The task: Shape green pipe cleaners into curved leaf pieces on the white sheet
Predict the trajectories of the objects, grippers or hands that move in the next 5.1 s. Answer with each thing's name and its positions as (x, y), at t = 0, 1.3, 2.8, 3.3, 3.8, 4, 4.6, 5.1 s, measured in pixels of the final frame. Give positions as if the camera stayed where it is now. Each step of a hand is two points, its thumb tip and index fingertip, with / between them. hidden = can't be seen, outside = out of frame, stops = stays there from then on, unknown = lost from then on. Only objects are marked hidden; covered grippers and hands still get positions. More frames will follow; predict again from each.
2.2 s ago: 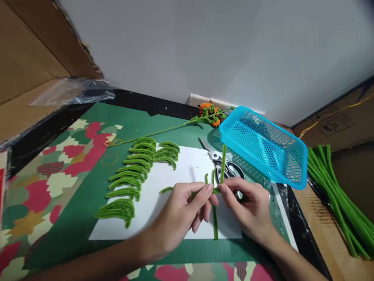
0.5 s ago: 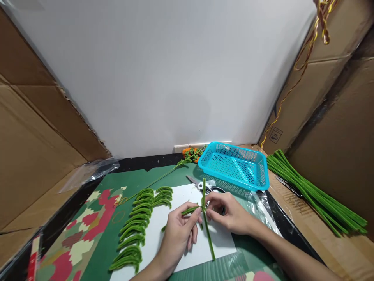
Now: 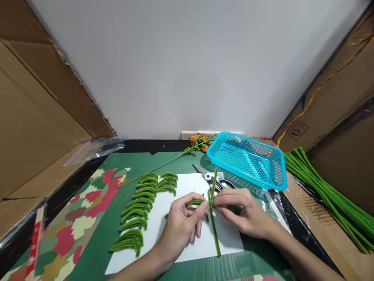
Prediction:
green pipe cleaner leaf piece: (207, 203) (214, 208) (208, 199) (209, 210) (207, 206) (210, 203) (215, 204) (222, 193)
left hand: (209, 202)/(208, 206) (216, 207)/(213, 210) (207, 200)/(207, 201) (208, 207)/(208, 211) (208, 205)/(208, 207) (206, 199)/(207, 207) (207, 197)/(198, 201) (211, 203)/(210, 212)
right hand: (219, 209)/(211, 214) (225, 214)/(213, 209) (220, 203)/(214, 202) (217, 216)/(208, 214) (207, 212)/(207, 210) (210, 206)/(213, 214) (215, 205)/(220, 214) (224, 190)/(222, 192)

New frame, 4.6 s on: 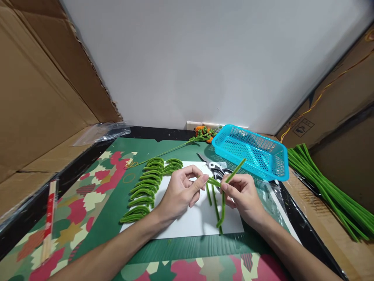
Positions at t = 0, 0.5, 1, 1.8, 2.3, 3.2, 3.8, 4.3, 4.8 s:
green pipe cleaner leaf piece: (220, 185) (226, 176) (213, 187) (213, 185) (217, 188) (218, 197) (212, 187) (213, 187) (213, 192)
left hand: (213, 176)/(203, 182) (216, 183)/(213, 193) (204, 170)/(201, 180) (216, 180)/(212, 189) (223, 196)/(220, 207) (232, 210)/(222, 220) (218, 184)/(221, 185) (217, 185)/(220, 195) (218, 187)/(215, 192)
right hand: (219, 185)/(223, 195) (228, 172)/(226, 175) (213, 197)/(215, 204) (218, 182)/(220, 188) (217, 187)/(217, 187) (218, 184)/(221, 193) (219, 179)/(218, 177) (215, 182)/(215, 180) (213, 186)/(214, 185)

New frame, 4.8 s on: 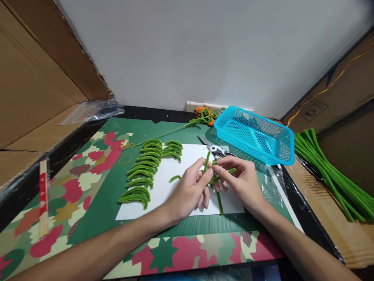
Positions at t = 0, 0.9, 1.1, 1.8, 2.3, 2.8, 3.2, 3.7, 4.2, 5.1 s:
green pipe cleaner leaf piece: (213, 174) (203, 168) (205, 168) (208, 170) stops
left hand: (218, 169)/(214, 175) (206, 162)/(205, 162) (213, 166)/(211, 166) (215, 170)/(214, 171) (213, 168)/(208, 171) (212, 168)/(209, 170) (219, 171)/(212, 175) (217, 170)/(210, 171) (219, 175)/(213, 177) (219, 173)/(215, 182)
right hand: (213, 168)/(214, 168) (218, 166)/(219, 155) (217, 166)/(219, 158) (215, 165)/(215, 164) (218, 173)/(211, 173) (216, 169)/(216, 161) (215, 171)/(215, 170) (214, 169)/(214, 171) (216, 169)/(216, 172) (226, 168)/(214, 164)

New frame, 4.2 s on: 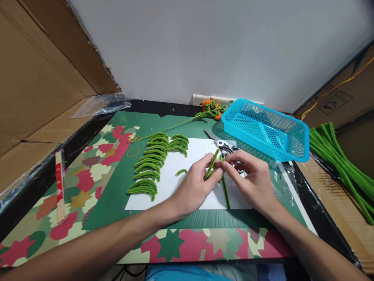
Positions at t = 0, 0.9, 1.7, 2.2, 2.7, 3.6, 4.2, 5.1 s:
green pipe cleaner leaf piece: (213, 165) (214, 166) (211, 167) (210, 167) (212, 168) (212, 167) (212, 168) (221, 177)
right hand: (224, 163)/(223, 166) (234, 162)/(222, 158) (229, 167)/(226, 171) (230, 166)/(224, 167) (233, 166)/(223, 163) (229, 169)/(234, 181) (229, 167)/(229, 177) (230, 164)/(226, 167)

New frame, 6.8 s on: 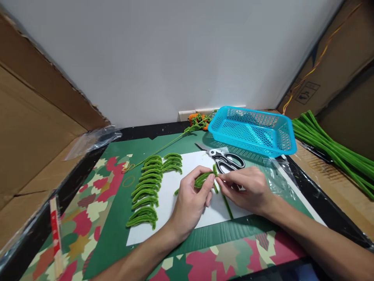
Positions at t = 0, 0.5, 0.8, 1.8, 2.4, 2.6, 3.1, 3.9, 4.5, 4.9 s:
green pipe cleaner leaf piece: (204, 180) (204, 182) (204, 183) (214, 190) (208, 184) (209, 187) (215, 190) (214, 188) (213, 186) (212, 183)
left hand: (217, 177)/(215, 178) (218, 177)/(213, 185) (219, 179)/(215, 185) (221, 186)/(219, 194) (215, 183)/(219, 185) (219, 176)/(219, 191) (220, 192)/(219, 200) (216, 192)/(218, 203) (219, 188)/(218, 198) (221, 178)/(219, 192)
right hand: (221, 180)/(222, 188) (224, 180)/(215, 175) (221, 185)/(217, 176) (226, 185)/(231, 200) (215, 176)/(229, 190) (224, 179)/(224, 186) (217, 181)/(234, 194) (216, 179)/(234, 191) (216, 176)/(233, 192) (220, 178)/(223, 187)

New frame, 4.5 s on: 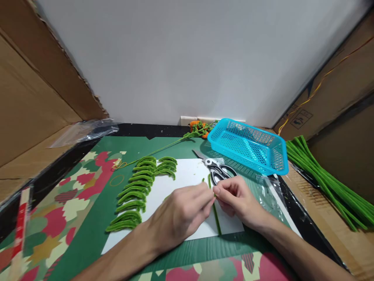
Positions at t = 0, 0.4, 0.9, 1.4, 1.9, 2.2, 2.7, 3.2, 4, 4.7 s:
green pipe cleaner leaf piece: (207, 197) (206, 193) (207, 196) (197, 202) (200, 198) (198, 199) (197, 198) (212, 187) (212, 187) (211, 191)
left hand: (212, 200)/(210, 211) (217, 190)/(211, 204) (208, 203)/(211, 211) (211, 197)/(207, 206) (215, 194)/(214, 202) (215, 195)/(211, 201) (213, 192)/(212, 196) (219, 193)/(220, 209) (218, 194)/(217, 215) (218, 195)/(216, 220)
right hand: (212, 187)/(226, 206) (215, 189)/(216, 199) (208, 189)/(221, 205) (207, 191)/(220, 206) (219, 189)/(216, 197) (217, 196)/(216, 204) (213, 185)/(215, 197) (214, 179)/(210, 188) (210, 187)/(205, 177) (216, 183)/(208, 169)

